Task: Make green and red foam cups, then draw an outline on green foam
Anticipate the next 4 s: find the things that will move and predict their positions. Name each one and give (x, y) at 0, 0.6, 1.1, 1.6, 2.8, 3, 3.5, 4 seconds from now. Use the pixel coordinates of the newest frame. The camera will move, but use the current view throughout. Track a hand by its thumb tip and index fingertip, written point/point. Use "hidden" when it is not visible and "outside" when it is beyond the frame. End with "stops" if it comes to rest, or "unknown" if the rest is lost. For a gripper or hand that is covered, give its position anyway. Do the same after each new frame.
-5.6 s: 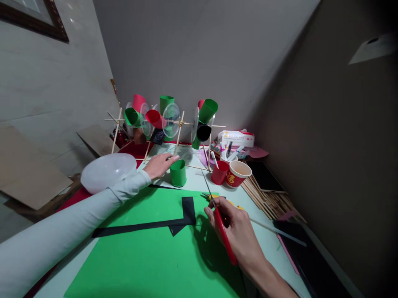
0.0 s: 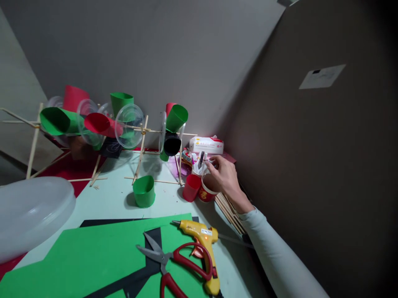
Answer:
green foam cup: (144, 191) (144, 191) (144, 191) (147, 190) (147, 195) (145, 200) (104, 262) (106, 264)
red foam cup: (192, 187) (190, 180) (168, 195) (164, 194) (163, 200) (163, 200) (125, 220) (129, 222)
right hand: (207, 163)/(210, 158) (188, 190)/(190, 183) (171, 205)/(174, 199) (169, 200)/(170, 204) (165, 196)/(163, 202) (163, 199)/(159, 206) (127, 246)/(121, 261) (155, 228)/(139, 224)

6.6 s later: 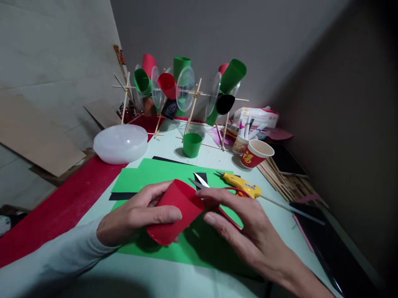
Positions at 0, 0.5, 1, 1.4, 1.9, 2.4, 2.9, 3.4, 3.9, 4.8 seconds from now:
red foam cup: (175, 212) (167, 197) (161, 191) (160, 195) (161, 201) (175, 213) (179, 218) (165, 201) stops
red-handled scissors: (215, 192) (215, 192) (212, 198) (235, 217) (219, 228) (229, 220) (226, 230) (230, 226) (221, 233) (221, 232)
left hand: (186, 209)/(192, 199) (179, 192)/(179, 192) (174, 184)/(175, 179) (175, 190)/(175, 184) (178, 194)/(180, 195) (196, 207)/(189, 206) (205, 222)/(195, 209) (187, 193)/(178, 193) (183, 201)/(174, 196) (188, 198)/(176, 200)
right hand: (207, 211)/(198, 196) (224, 212)/(220, 206) (224, 213)/(218, 196) (226, 231)/(218, 200) (204, 252)/(212, 227) (198, 226)/(208, 200) (193, 227)/(205, 205) (210, 235)/(222, 231) (202, 250)/(221, 243) (207, 237)/(212, 244)

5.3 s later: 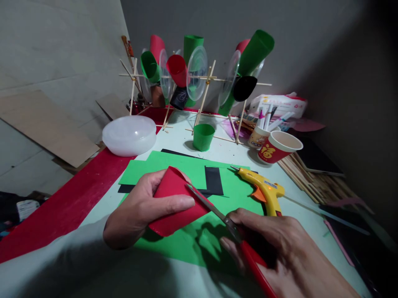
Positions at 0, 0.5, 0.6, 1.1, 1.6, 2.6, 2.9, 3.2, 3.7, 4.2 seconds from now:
red foam cup: (176, 201) (177, 202) (177, 202) (179, 204) (181, 206) (184, 211) (183, 211) (186, 216) (190, 220) (189, 219)
red-handled scissors: (240, 240) (237, 235) (237, 235) (239, 238) (236, 235) (234, 234) (234, 234) (233, 237) stops
left hand: (204, 197)/(193, 198) (204, 200)/(196, 194) (203, 199)/(195, 195) (206, 199)/(191, 198) (208, 203)/(193, 198) (211, 207)/(200, 202) (208, 205)/(197, 206) (213, 215)/(200, 205) (217, 219)/(211, 209) (217, 220)/(209, 212)
right hand: (224, 238)/(230, 245) (216, 240)/(227, 245) (217, 241)/(227, 242) (224, 238)/(227, 243) (212, 242)/(228, 247) (212, 243)/(228, 251) (209, 250)/(227, 250) (206, 251)/(223, 247) (210, 245)/(220, 243) (210, 245)/(223, 247)

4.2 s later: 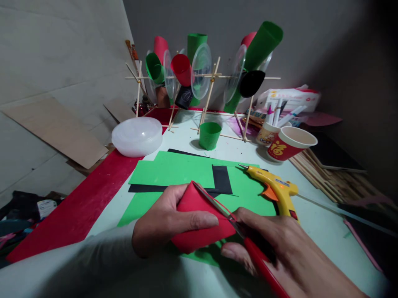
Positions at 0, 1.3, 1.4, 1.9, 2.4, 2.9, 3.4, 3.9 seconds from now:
red foam cup: (199, 218) (201, 229) (201, 228) (200, 228) (206, 233) (217, 231) (216, 213) (197, 205)
red-handled scissors: (243, 234) (243, 242) (243, 242) (247, 240) (273, 214) (261, 216) (283, 209) (285, 202)
left hand: (229, 219)/(220, 210) (233, 234)/(217, 221) (232, 234)/(217, 219) (230, 233)/(216, 217) (218, 238)/(228, 194) outside/(225, 184) (226, 234)/(222, 189) (189, 238)/(215, 177)
right hand: (221, 244)/(235, 246) (217, 248)/(241, 259) (217, 251)/(240, 264) (217, 256)/(246, 260) (242, 215)/(242, 219) (229, 221)/(239, 206) (254, 202)/(250, 198) (252, 198)/(252, 197)

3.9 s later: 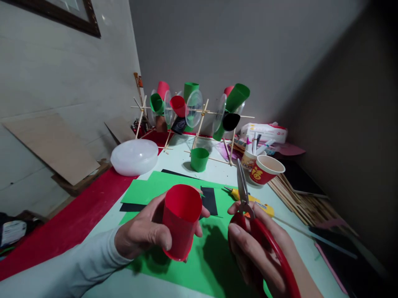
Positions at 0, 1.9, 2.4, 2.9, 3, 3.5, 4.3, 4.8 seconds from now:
red foam cup: (182, 221) (171, 224) (182, 227) (182, 223) (187, 227) (197, 239) (194, 229) (193, 227)
red-handled scissors: (250, 220) (240, 226) (242, 224) (244, 221) (245, 222) (244, 229) (251, 222) (250, 218)
left hand: (172, 245)/(198, 198) (168, 181)/(199, 212) (175, 206)/(206, 207) (179, 201)/(205, 223) (183, 205)/(206, 225) (201, 213)/(213, 227) (205, 230)/(201, 232) (203, 227)/(200, 226)
right hand: (225, 216)/(228, 216) (220, 229)/(223, 220) unknown

